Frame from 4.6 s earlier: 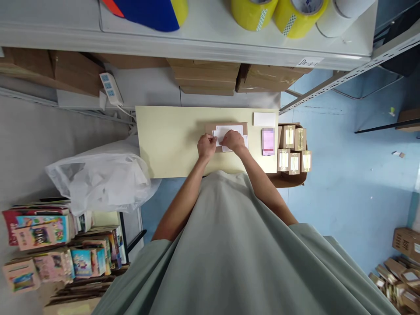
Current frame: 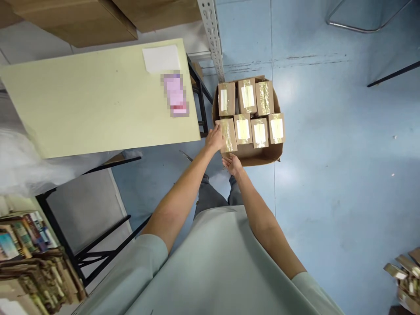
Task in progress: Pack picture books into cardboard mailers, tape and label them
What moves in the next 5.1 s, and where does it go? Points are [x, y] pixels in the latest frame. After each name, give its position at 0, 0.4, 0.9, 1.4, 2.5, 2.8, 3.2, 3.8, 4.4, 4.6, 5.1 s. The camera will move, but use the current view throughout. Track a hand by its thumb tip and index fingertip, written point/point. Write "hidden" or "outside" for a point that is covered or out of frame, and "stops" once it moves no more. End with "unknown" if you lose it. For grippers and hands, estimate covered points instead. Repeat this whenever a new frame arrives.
labelled cardboard mailer: [227, 136] [221, 147] stops
left hand: [222, 136]/[221, 125] [207, 165]/[209, 153] [95, 202]/[105, 186] outside outside outside outside outside outside outside outside
right hand: [229, 154]/[226, 154] [221, 165]/[218, 165] [109, 186]/[121, 182] outside outside outside outside outside outside outside outside

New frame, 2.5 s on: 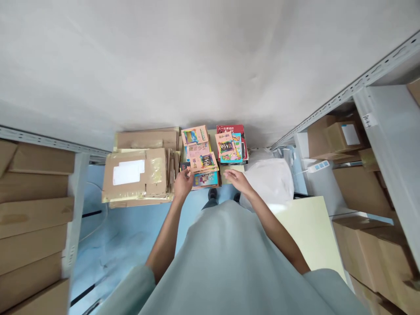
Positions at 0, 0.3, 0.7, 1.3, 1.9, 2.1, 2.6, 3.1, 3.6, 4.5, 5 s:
small pink picture book: [204, 162] [203, 163] [200, 163] [247, 195] [367, 290] [381, 306] [382, 306] outside outside outside outside
left hand: [192, 173]/[191, 171] [193, 169]/[193, 169] [189, 166]/[191, 167] [242, 181]/[244, 178] [356, 290]/[337, 270] [373, 309]/[351, 286] outside/[361, 295] outside/[362, 285] outside/[361, 290] [378, 307]/[359, 279] [381, 314]/[365, 292]
right hand: [222, 174]/[223, 173] [212, 165]/[212, 167] [210, 169]/[210, 170] [254, 207]/[254, 208] [364, 312]/[348, 303] outside outside/[374, 311] outside outside/[377, 314] outside outside

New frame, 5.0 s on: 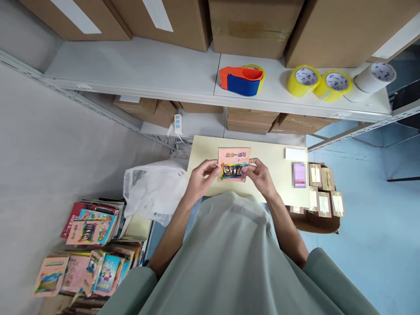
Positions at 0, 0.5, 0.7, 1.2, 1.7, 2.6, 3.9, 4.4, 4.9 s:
small pink picture book: [234, 164] [232, 171] [231, 168] [230, 169] [227, 171] [231, 165] [213, 172] [214, 174] [209, 160]
left hand: [222, 169]/[220, 165] [217, 170]/[218, 172] [217, 171]/[216, 170] [216, 171]/[217, 166] [219, 169]/[213, 180] [226, 170]/[222, 164] [214, 165]/[213, 164] [204, 173]/[206, 170] [192, 166]/[196, 157]
right hand: [243, 167]/[245, 165] [242, 171]/[243, 172] [245, 171]/[241, 170] [244, 170]/[240, 166] [240, 168]/[245, 179] [240, 168]/[244, 165] [221, 182]/[217, 185] [217, 176]/[220, 179] [210, 159]/[214, 161]

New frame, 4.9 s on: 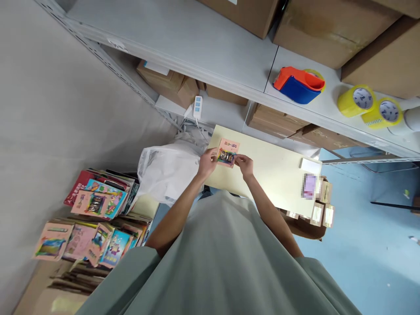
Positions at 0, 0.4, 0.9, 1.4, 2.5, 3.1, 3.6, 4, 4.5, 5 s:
small pink picture book: [227, 153] [224, 144] stops
white foam wrapping sheet: hidden hidden [168, 188] [157, 187] [284, 191] [276, 177] [260, 175] [264, 173] stops
left hand: [214, 157]/[219, 149] [191, 162]/[193, 154] [186, 181]/[191, 182] [180, 173]/[187, 174] [247, 174]/[242, 166] [242, 157]/[239, 163] [232, 158]/[230, 162] [254, 177]/[250, 165] [249, 180]/[245, 167] [251, 177]/[248, 163]
right hand: [234, 154]/[235, 157] [225, 160]/[228, 161] [211, 171]/[214, 172] [195, 168]/[202, 167] [299, 175]/[293, 178] [290, 170]/[286, 177] [278, 170]/[277, 175] [263, 179]/[267, 170] [259, 183]/[264, 172] [257, 180]/[262, 168]

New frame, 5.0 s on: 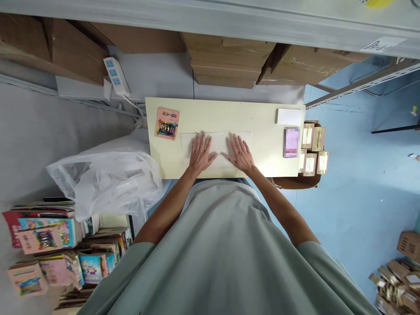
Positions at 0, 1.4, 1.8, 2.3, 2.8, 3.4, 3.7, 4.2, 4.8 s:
small pink picture book: [167, 123] [170, 125] [195, 125] [235, 149] [229, 151] stops
white foam wrapping sheet: [217, 151] [217, 151] [217, 151] [217, 151] [217, 151] [213, 151] [213, 153] [207, 152] [208, 153]
left hand: [218, 154]/[211, 138] [168, 132]/[160, 130] [187, 130]/[181, 133] [229, 155]/[223, 156] [222, 158]/[220, 159] [219, 157]/[218, 158] [219, 158]/[218, 159] [220, 158]/[217, 154] [226, 160]/[227, 157]
right hand: [225, 157]/[230, 139] [224, 168]/[232, 149] [226, 161]/[228, 150] [239, 158]/[238, 162] [235, 161]/[236, 163] [244, 151]/[247, 153] [241, 151]/[243, 155] [227, 150]/[226, 153] [235, 142]/[232, 143]

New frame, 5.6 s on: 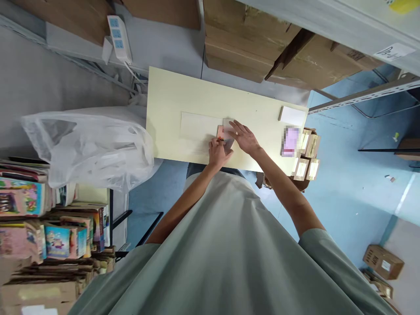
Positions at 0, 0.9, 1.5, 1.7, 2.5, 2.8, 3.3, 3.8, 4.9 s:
small pink picture book: [224, 139] [208, 138] [208, 135] [210, 137] [205, 133] [193, 130] [190, 130] [185, 127] [163, 97]
white foam wrapping sheet: [205, 132] [198, 136] [201, 133] [205, 135] [201, 130] [190, 128] [187, 129] [183, 126] [163, 97]
left hand: [230, 150]/[227, 144] [205, 151]/[208, 158] [205, 148]/[204, 132] [204, 148]/[205, 133] [208, 145]/[202, 137] [188, 138]/[189, 136] [183, 135]/[185, 129] [179, 132]/[180, 125] [195, 150]/[199, 145]
right hand: [235, 136]/[226, 134] [214, 121]/[215, 124] [217, 125]/[219, 116] [218, 140]/[222, 132] [208, 136]/[212, 135] [190, 128]/[198, 129] [195, 130]/[200, 127] [196, 136]/[198, 129] [245, 135]/[247, 133]

